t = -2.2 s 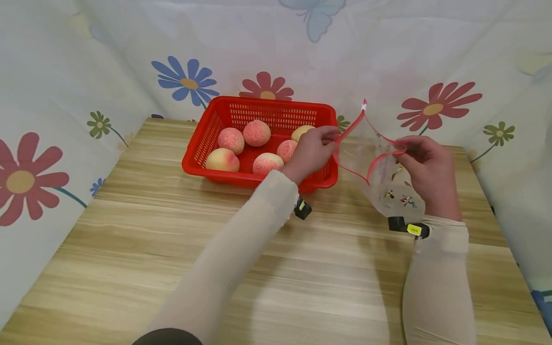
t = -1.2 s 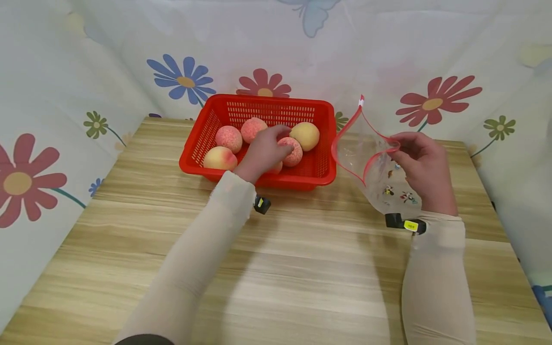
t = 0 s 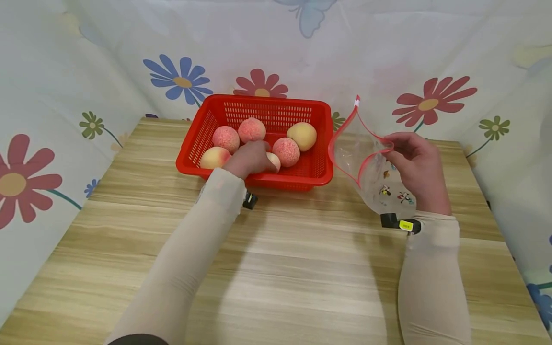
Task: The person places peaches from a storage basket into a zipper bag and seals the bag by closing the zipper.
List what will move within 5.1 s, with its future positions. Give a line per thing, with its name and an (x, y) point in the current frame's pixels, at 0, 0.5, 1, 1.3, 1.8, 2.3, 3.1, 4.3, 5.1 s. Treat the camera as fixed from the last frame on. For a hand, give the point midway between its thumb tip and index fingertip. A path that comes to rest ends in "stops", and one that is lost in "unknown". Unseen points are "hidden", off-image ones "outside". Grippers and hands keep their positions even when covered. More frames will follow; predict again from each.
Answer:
cream and pink speckled peach: (267, 163) (269, 162) (274, 160) (277, 157) (285, 155) (292, 152) (307, 146) (340, 145) (345, 147)
left hand: (271, 165) (272, 165) (274, 157) (276, 155) (283, 153) (289, 150) (301, 141) (332, 142) (340, 146)

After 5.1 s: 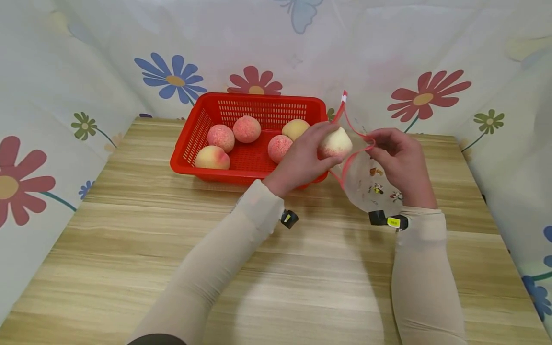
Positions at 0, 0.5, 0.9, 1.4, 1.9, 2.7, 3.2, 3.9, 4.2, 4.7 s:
cream and pink speckled peach: (335, 144) (338, 145) (366, 179) (377, 182) (387, 174) (388, 173) (386, 171) stops
left hand: (334, 143) (337, 147) (339, 151) (335, 159) (329, 155) (323, 149) (299, 144) (283, 143) stops
right hand: (360, 140) (361, 140) (362, 140) (372, 135) (387, 128) (383, 130) (377, 132) (374, 133) stops

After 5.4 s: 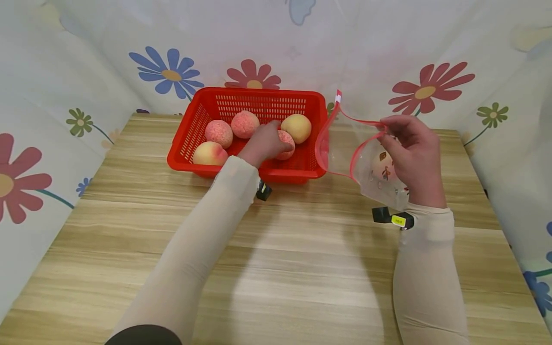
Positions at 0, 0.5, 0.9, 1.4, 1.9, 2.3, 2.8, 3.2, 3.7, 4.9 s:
pink speckled peach: (282, 145) (282, 144) (282, 146) (283, 148) (283, 146) (286, 146) (297, 147) (301, 147) (310, 145) (328, 146)
left hand: (282, 141) (283, 145) (282, 144) (283, 146) (283, 143) (283, 142) (293, 143) (296, 143) (305, 142) (323, 141)

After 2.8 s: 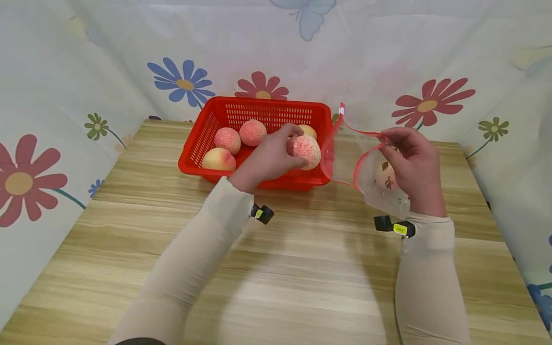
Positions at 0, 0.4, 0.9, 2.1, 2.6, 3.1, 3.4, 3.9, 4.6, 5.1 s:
cream and pink speckled peach: (387, 176) (388, 177) (386, 175) (383, 175) (380, 172) (382, 172) (381, 171) (381, 171) (383, 168) (380, 167)
pink speckled peach: (304, 152) (308, 152) (317, 151) (334, 152) (379, 197) (382, 195) (381, 195) (381, 196) (379, 193) (374, 192)
left hand: (299, 149) (302, 149) (311, 149) (329, 149) (324, 150) (320, 151) (315, 149) (302, 149) (262, 144) (235, 143)

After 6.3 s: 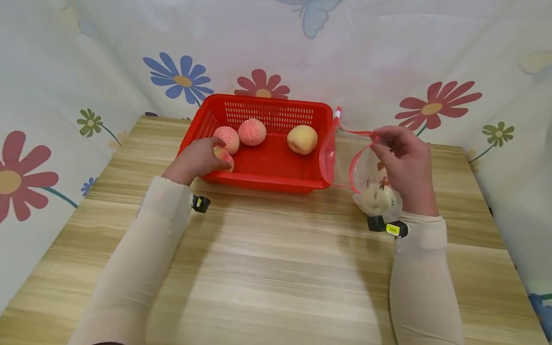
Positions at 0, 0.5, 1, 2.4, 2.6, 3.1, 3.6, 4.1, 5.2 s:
yellow peach with red blush: (219, 160) (221, 161) (222, 159) (240, 151) (245, 151) (255, 152) (267, 149) (277, 147) (307, 153)
left hand: (224, 157) (223, 158) (221, 155) (238, 145) (241, 144) (249, 146) (260, 143) (268, 142) (294, 149)

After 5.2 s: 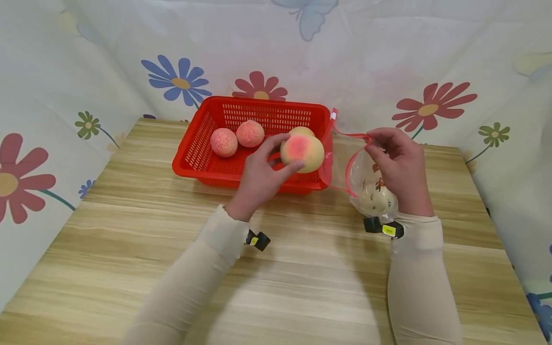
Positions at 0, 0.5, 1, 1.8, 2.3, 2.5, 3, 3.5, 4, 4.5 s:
pink speckled peach: (373, 200) (373, 200) (373, 200) (374, 202) (374, 202) (381, 203) stops
yellow peach with red blush: (303, 152) (312, 156) (322, 155) (329, 157) (351, 168) (361, 178) stops
left hand: (292, 150) (301, 154) (313, 154) (323, 156) (325, 154) (321, 154) (308, 150) (300, 143) (291, 133) (277, 122)

